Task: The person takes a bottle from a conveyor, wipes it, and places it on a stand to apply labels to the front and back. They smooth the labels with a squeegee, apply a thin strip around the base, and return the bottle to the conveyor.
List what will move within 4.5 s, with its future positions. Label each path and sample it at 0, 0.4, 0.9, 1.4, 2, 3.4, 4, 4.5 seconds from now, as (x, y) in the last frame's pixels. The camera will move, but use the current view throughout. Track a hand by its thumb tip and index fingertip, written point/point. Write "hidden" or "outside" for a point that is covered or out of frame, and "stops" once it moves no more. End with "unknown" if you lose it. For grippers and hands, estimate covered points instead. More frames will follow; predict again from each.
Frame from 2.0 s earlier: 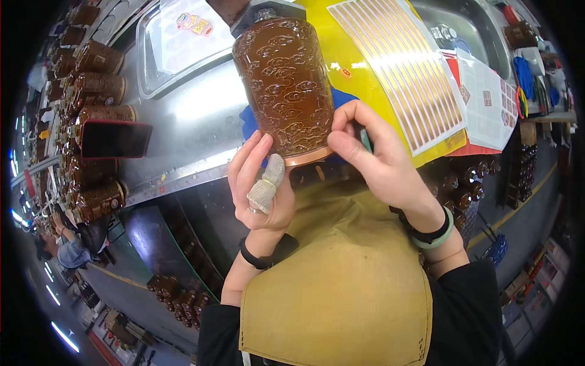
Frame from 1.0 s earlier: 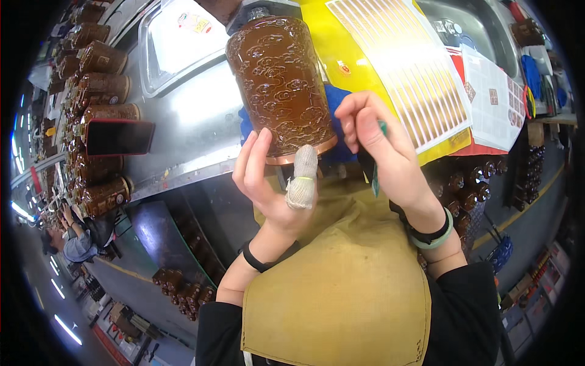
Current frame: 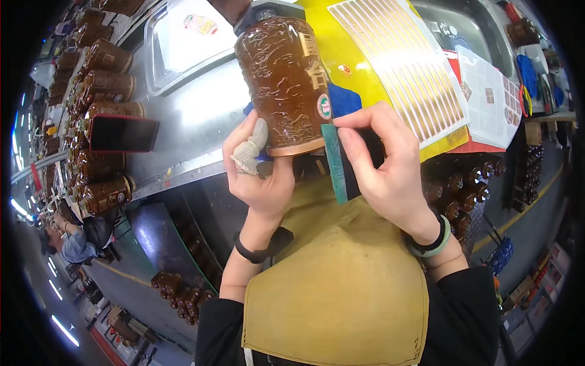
black squeegee with green edge: (346, 163) (350, 160) (345, 161) (336, 166) (358, 154) (297, 123) (363, 150) (342, 161)
left hand: (286, 139)/(262, 114) (295, 142)/(266, 131) (299, 147)/(289, 137) (293, 143)/(287, 135) (290, 146)/(269, 137) (299, 145)/(284, 139) (278, 148)/(261, 137) (288, 149)/(280, 135)
right hand: (344, 133)/(346, 126) (349, 129)/(351, 123) (345, 132)/(348, 127) (341, 137)/(343, 132) (355, 124)/(356, 122) (312, 108)/(292, 86) (363, 124)/(362, 114) (338, 136)/(341, 126)

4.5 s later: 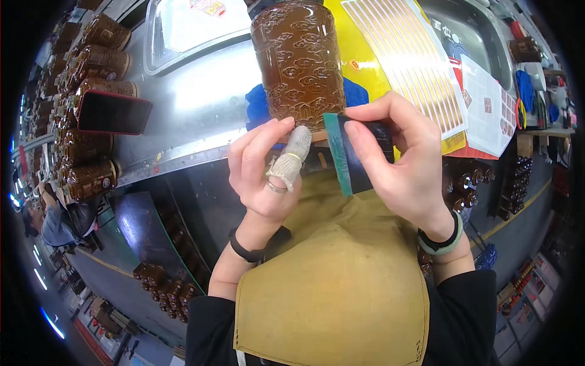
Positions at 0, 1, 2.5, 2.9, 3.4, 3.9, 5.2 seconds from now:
brown embossed bottle: (298, 69) (292, 68) (302, 61) (292, 56) stops
black squeegee with green edge: (352, 154) (325, 97) (430, 63) (362, 56) (370, 71) (369, 73) (314, 36)
small square gold label: (487, 105) (487, 105) (371, 40) (300, 41) (299, 52) (298, 53) (301, 56)
left hand: (295, 138)/(289, 122) (293, 138)/(274, 122) (306, 123)/(259, 73) (294, 68)/(264, 34) (286, 69)/(260, 38) (287, 67)/(260, 39) (315, 82)/(260, 41)
right hand: (350, 128)/(354, 119) (335, 97)/(316, 75) (399, 53)/(405, 47) (318, 63)/(332, 49) (318, 68)/(336, 62) (318, 67)/(334, 60) (338, 29)/(313, 7)

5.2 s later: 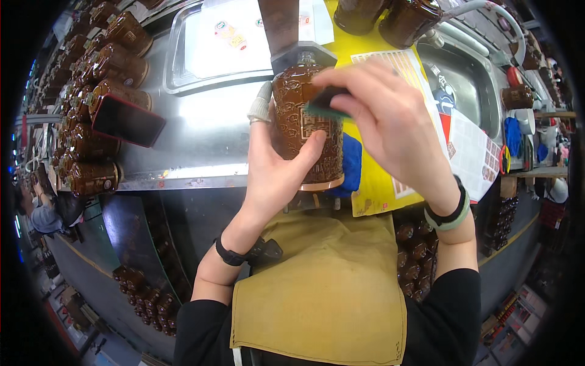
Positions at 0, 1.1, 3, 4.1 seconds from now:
black squeegee with green edge: (327, 103) (329, 192) hidden (318, 143)
small square gold label: (315, 124) (316, 123) (315, 122) (332, 97)
left hand: (320, 136)/(277, 89) (215, 117)/(226, 95) (304, 212)/(249, 114) (307, 171)/(269, 126)
right hand: (347, 98)/(331, 79) (362, 234)/(343, 241) (317, 150)/(304, 138) (328, 170)/(314, 171)

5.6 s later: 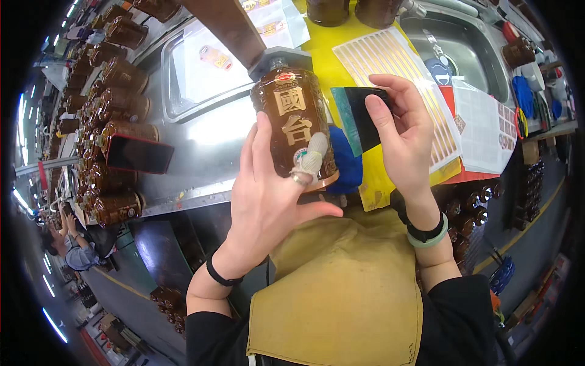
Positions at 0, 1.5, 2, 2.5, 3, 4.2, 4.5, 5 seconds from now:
black squeegee with green edge: (360, 117) (307, 69) (287, 52) (272, 74) (291, 164) (328, 204) (362, 186) (345, 199)
left hand: (329, 212)/(319, 138) (284, 116)/(263, 80) (207, 130)/(236, 94) (198, 166)/(244, 111) (210, 177)/(250, 122) (307, 174)/(295, 154) (296, 182)/(265, 154) (297, 182)/(284, 170)
right hand: (368, 101)/(371, 80) (314, 64)/(302, 44) (298, 47)/(290, 32) (288, 112)/(269, 101) (317, 175)/(302, 183) (333, 190)/(340, 178) (365, 167)/(369, 160) (345, 181)/(352, 172)

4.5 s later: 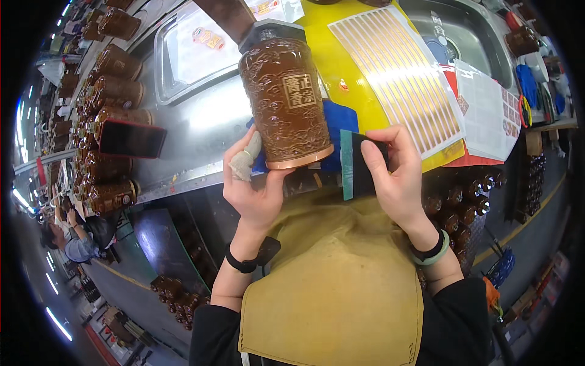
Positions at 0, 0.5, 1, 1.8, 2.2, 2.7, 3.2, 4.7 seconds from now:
brown embossed bottle: (286, 101) (286, 101) (285, 100) (288, 100) (287, 100) (317, 146) (461, 213) hidden
black squeegee with green edge: (360, 165) (341, 177) (338, 144) (416, 70) (433, 109) (448, 89) (501, 219) hidden
small square gold label: (299, 91) (307, 89) (313, 88) (288, 94) (265, 100) hidden hidden hidden
left hand: (289, 160)/(256, 131) (290, 160)/(276, 146) (296, 158)/(280, 147) (290, 162)/(258, 130) (241, 94)/(263, 89) (296, 133)/(315, 110) (412, 246)/(428, 126) (254, 104)/(243, 77)
right hand: (363, 144)/(367, 137) (341, 157)/(348, 148) (341, 131)/(331, 109) (431, 62)/(428, 35) (447, 95)/(434, 70) (412, 69)/(408, 61) (497, 228)/(503, 205) (514, 172)/(514, 168)

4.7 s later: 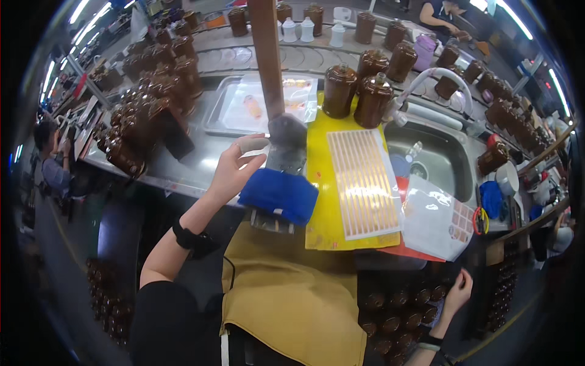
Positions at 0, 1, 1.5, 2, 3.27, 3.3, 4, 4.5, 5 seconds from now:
black squeegee with green edge: hidden hidden hidden hidden (318, 174) (315, 178) (323, 186) (328, 191) (326, 163)
brown embossed bottle: (371, 66) (372, 64) (446, 116) (435, 167) (281, 169) (281, 171) (278, 164) stops
long gold character label: (253, 108) (253, 108) (253, 108) (253, 108) (253, 108) (253, 108) (253, 108) (255, 116) (271, 125)
left hand: (262, 157)/(263, 140) (235, 152)/(238, 138) (247, 151)/(253, 136) (242, 166)/(247, 154) (286, 178)/(279, 149) (284, 175)/(279, 152) (270, 158)/(259, 135) (261, 147)/(263, 136) (253, 120)/(253, 108)
right hand: (462, 274)/(463, 271) (386, 50)/(389, 52) (477, 110)/(479, 107) (447, 163)/(450, 164) (299, 161)/(316, 136) (291, 170)/(313, 141) (304, 161)/(311, 148) (309, 188)/(315, 171) (304, 160)/(305, 139)

